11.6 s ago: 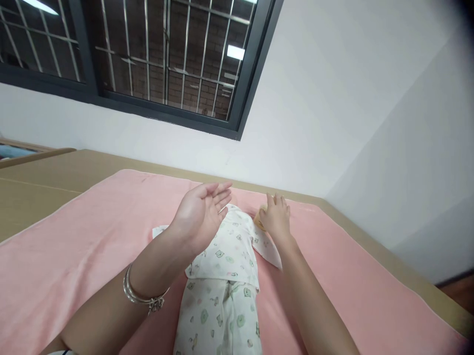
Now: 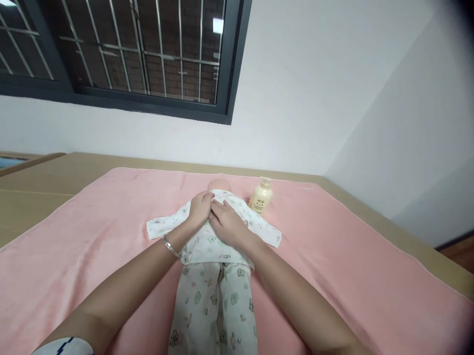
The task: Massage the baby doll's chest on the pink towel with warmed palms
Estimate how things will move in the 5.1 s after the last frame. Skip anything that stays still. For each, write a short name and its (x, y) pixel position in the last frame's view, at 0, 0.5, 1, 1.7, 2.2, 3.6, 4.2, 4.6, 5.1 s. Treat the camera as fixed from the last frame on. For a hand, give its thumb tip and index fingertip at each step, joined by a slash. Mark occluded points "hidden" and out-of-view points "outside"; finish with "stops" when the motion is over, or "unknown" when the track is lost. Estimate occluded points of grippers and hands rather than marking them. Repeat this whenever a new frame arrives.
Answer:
left hand: (211, 191)/(217, 197) (211, 193)/(216, 199) (211, 195)/(217, 198) (215, 200)/(216, 196) (214, 198)/(217, 197) (218, 202)/(216, 198) stops
right hand: (213, 213)/(204, 202) (213, 214)/(209, 199) (214, 216)/(210, 200) (222, 203)/(225, 196) (221, 201)/(223, 194) (224, 206)/(224, 208) (222, 209)/(219, 203) (225, 207)/(225, 208) (225, 205)/(226, 198)

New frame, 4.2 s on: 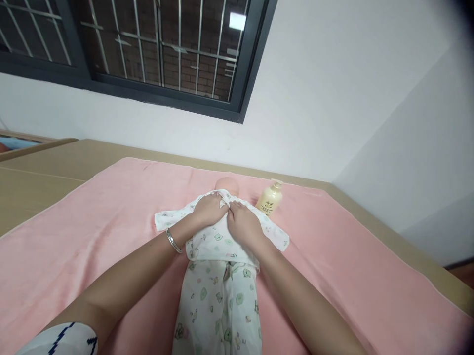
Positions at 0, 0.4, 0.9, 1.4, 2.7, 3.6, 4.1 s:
right hand: (231, 209)/(228, 203) (234, 207)/(234, 208) (234, 205)/(234, 198) (233, 205)/(234, 197) (233, 205)/(234, 197) (237, 204)/(235, 200) (234, 204)/(232, 193)

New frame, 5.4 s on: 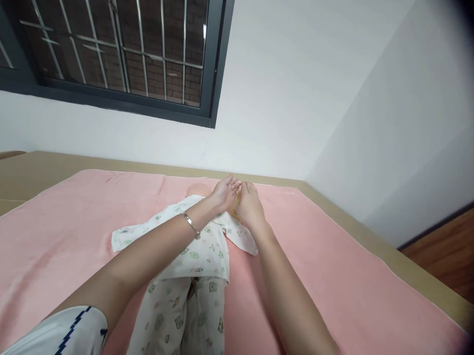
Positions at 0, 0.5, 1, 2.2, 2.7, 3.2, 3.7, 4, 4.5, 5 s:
left hand: (231, 173)/(240, 177) (201, 189)/(209, 189) (166, 169)/(183, 164) (139, 186)/(165, 166) (124, 203)/(143, 162) (196, 275)/(213, 215) (186, 194)/(191, 197) (185, 199)/(191, 201) (190, 207)/(193, 202) (194, 214)/(194, 206)
right hand: (242, 197)/(242, 181) (230, 193)/(237, 181) (228, 193)/(236, 177) (68, 334)/(132, 201) outside/(125, 243) (194, 255)/(203, 184) (181, 215)/(174, 206) (194, 208)/(200, 201) (199, 207)/(204, 200) (203, 206)/(205, 207)

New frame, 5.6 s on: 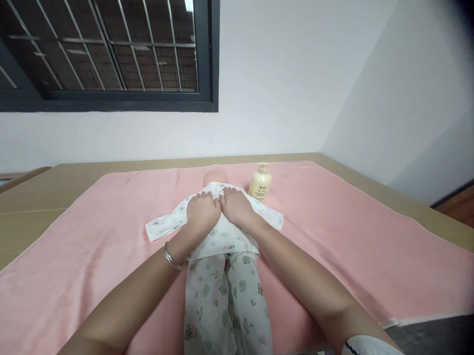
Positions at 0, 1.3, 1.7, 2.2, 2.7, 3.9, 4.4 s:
left hand: (214, 198)/(211, 199) (217, 199)/(216, 203) (215, 196)/(215, 197) (213, 195)/(212, 191) (215, 196)/(214, 200) (214, 197)/(214, 199) (212, 196)/(211, 188)

